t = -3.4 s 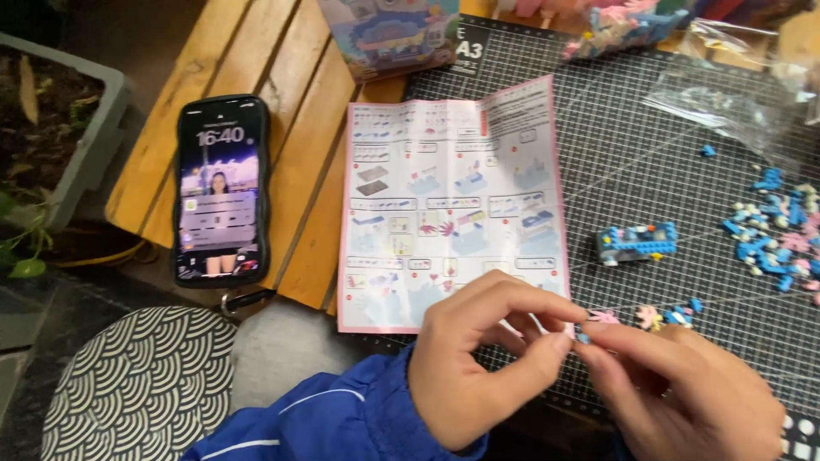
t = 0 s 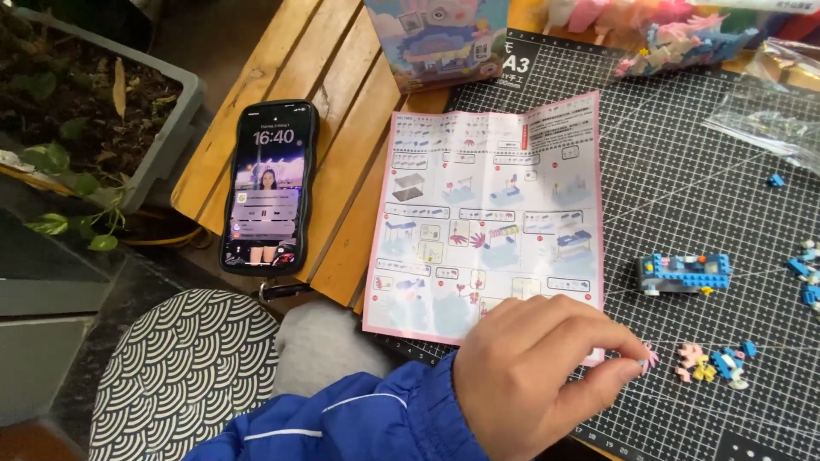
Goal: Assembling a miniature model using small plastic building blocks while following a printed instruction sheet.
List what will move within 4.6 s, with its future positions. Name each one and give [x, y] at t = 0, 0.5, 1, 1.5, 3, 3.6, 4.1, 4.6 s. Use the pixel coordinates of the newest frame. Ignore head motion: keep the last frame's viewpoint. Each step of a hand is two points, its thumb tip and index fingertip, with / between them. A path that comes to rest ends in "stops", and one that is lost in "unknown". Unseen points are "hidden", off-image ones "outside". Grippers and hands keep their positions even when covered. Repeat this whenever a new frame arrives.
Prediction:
tiny light blue brick: [644, 365] [641, 367] hidden hidden [617, 363] [622, 362] [620, 356] [636, 369]
left hand: [635, 362]/[638, 352] [632, 369]/[634, 356] [606, 360]/[613, 351] [591, 353]/[597, 344] [607, 365]/[616, 356] [604, 359]/[618, 352] [607, 357]/[618, 348] [632, 375]/[633, 366]

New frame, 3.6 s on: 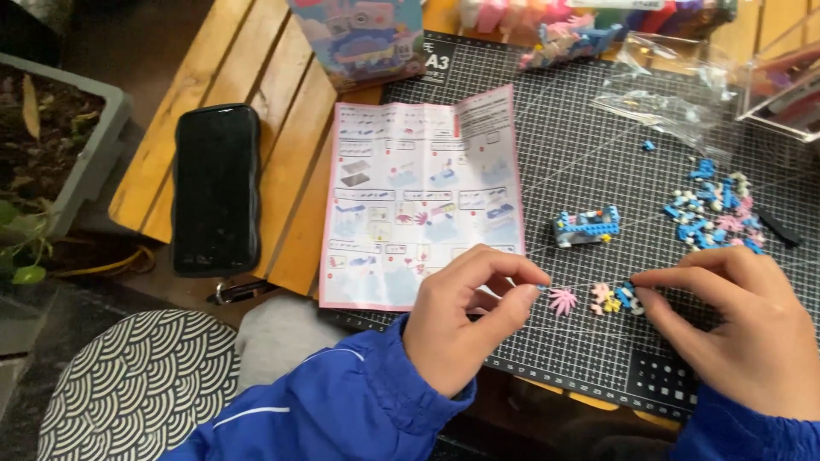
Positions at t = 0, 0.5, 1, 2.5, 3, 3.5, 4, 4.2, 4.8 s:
tiny light blue brick: [543, 289] [541, 285] [552, 291] hidden [565, 320] [561, 330] [576, 301] [613, 277] [635, 272]
tiny pink brick: hidden hidden hidden hidden [573, 320] [578, 311] [583, 302] [623, 279] [645, 272]
left hand: [529, 289]/[540, 283] [531, 286]/[539, 280] [548, 295]/[550, 290] [549, 325]/[549, 325] [560, 329]/[560, 317] [552, 332]/[558, 332] [568, 308]/[572, 303] [611, 283]/[609, 281] [633, 276]/[632, 250]
right hand: [643, 292]/[639, 276] [656, 283]/[660, 261] [594, 300]/[593, 292] [567, 327]/[560, 320] [584, 322]/[581, 309] [571, 330]/[568, 320] [593, 302]/[588, 296] [647, 279]/[629, 267] [671, 262]/[553, 244]

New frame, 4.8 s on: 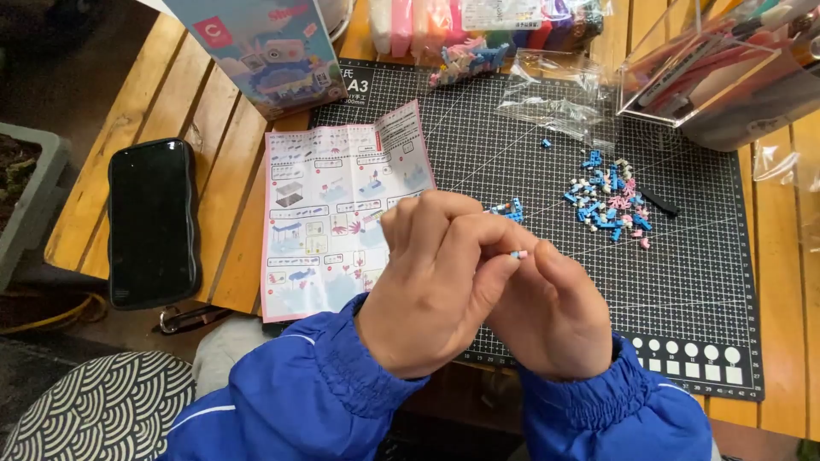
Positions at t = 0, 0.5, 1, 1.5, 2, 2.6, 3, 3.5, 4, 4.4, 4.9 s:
tiny light blue brick: [515, 255] [510, 266] [452, 276] [432, 277] [436, 282] [426, 278] [434, 281] [451, 288] [459, 295] [460, 298] [462, 303]
tiny pink brick: [523, 254] [520, 266] hidden hidden hidden [472, 290] [454, 285] hidden hidden hidden hidden
left hand: [510, 259]/[514, 237] [507, 265]/[509, 251] [449, 270]/[449, 263] [432, 264]/[426, 265] [435, 271]/[427, 274] [425, 282]/[418, 271] [432, 284]/[425, 275] [424, 282]/[435, 278] [427, 288]/[440, 284] [429, 293]/[443, 286] [436, 299]/[445, 286]
right hand: [541, 243]/[455, 240] [530, 269]/[474, 257] [490, 281]/[487, 296] [480, 286]/[481, 310] [483, 291]/[485, 309] [473, 294]/[466, 290] [456, 292]/[446, 280] [462, 301]/[454, 292] [480, 305]/[465, 296] [478, 308]/[460, 298] [482, 312]/[464, 308]

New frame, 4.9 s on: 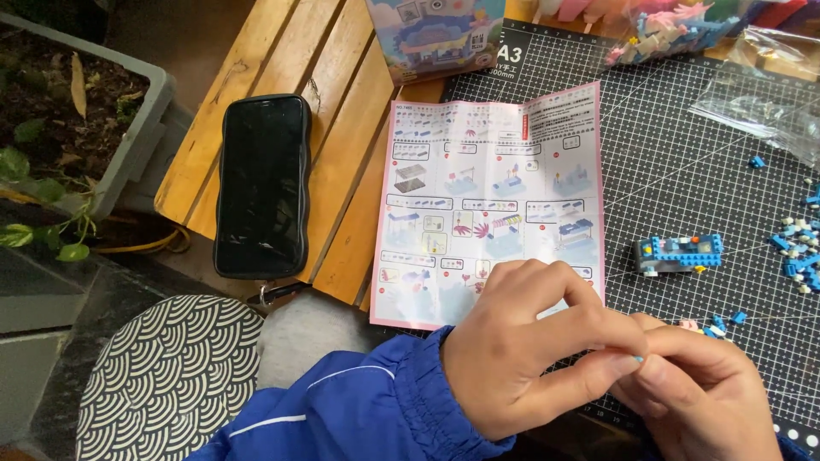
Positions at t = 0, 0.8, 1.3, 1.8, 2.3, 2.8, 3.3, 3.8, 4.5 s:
tiny light blue brick: [638, 359] [650, 347] [664, 372] [674, 385] [679, 400] [702, 367] [675, 362] [656, 354] [630, 330]
left hand: [624, 357]/[642, 343] [649, 348]/[654, 345] [674, 382]/[691, 373] [683, 396]/[698, 394] [689, 411]/[696, 417] [685, 374]/[690, 355] [662, 365]/[679, 352] [643, 356]/[659, 348] [620, 331]/[625, 328]
right hand: [647, 366]/[616, 352] [652, 355]/[633, 363] [660, 374]/[638, 369] [668, 384]/[657, 377] [668, 399]/[645, 393] [656, 348]/[587, 313] [655, 354]/[599, 339] [662, 356]/[620, 352] [656, 351]/[649, 329]

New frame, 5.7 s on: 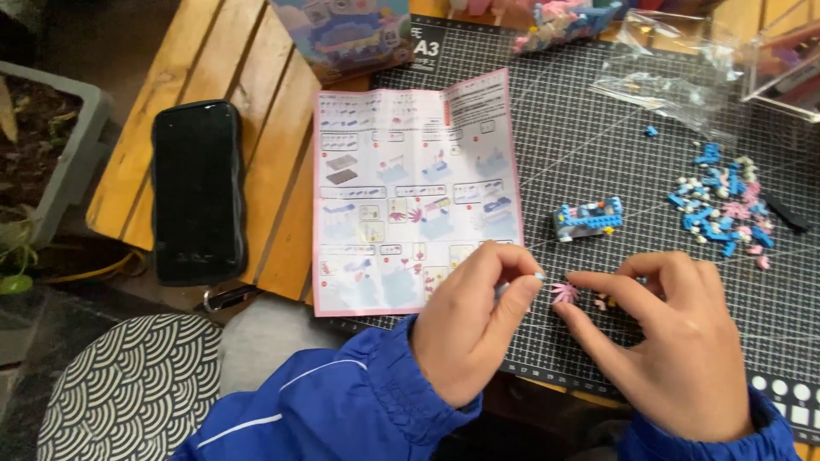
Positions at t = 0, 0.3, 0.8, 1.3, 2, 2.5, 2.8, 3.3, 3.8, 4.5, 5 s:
pink spiky leaf piece: [564, 293] [564, 293] [564, 293] [564, 293] [564, 293] [564, 293] [564, 293] [564, 293] [564, 293] [563, 286] [585, 276]
right hand: [564, 314]/[579, 277] [564, 307]/[570, 270] [568, 305]/[565, 267] [569, 305]/[571, 262] [570, 306]/[572, 266] [569, 301]/[570, 264] [570, 302]/[571, 263] [570, 301]/[572, 262] [569, 299]/[573, 263] [569, 302]/[576, 268] [583, 293]/[587, 279]

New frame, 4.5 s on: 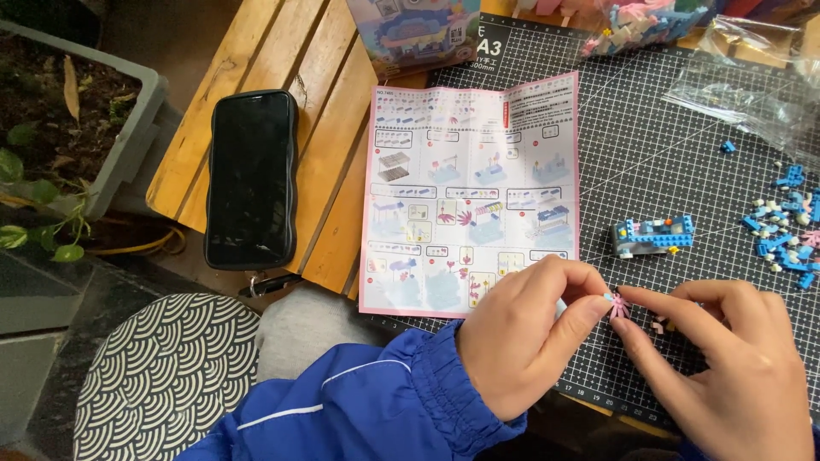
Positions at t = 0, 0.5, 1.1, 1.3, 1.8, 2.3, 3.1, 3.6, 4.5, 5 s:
tiny light blue brick: [607, 296] [599, 287] [595, 281] [595, 282] [601, 287] [607, 293] hidden hidden [635, 295] [625, 295]
pink spiky leaf piece: [619, 305] [647, 296] [604, 290] [602, 293] hidden hidden [603, 299] [599, 294] [600, 283] [604, 284]
left hand: [599, 301]/[596, 295] [590, 289]/[592, 288] [591, 283]/[597, 280] [592, 284]/[597, 283] [593, 296]/[605, 290] [592, 291]/[609, 282] [585, 289]/[612, 287] [600, 295]/[616, 278] [596, 289]/[592, 275] [592, 290]/[592, 280]
right hand: [622, 321]/[633, 287] [641, 314]/[646, 300] [609, 309]/[602, 305] [601, 309]/[599, 312] [618, 303]/[617, 288] [613, 289]/[622, 284] [683, 306]/[668, 319] [685, 298]/[641, 339] [622, 289]/[639, 280] [607, 285]/[632, 284]

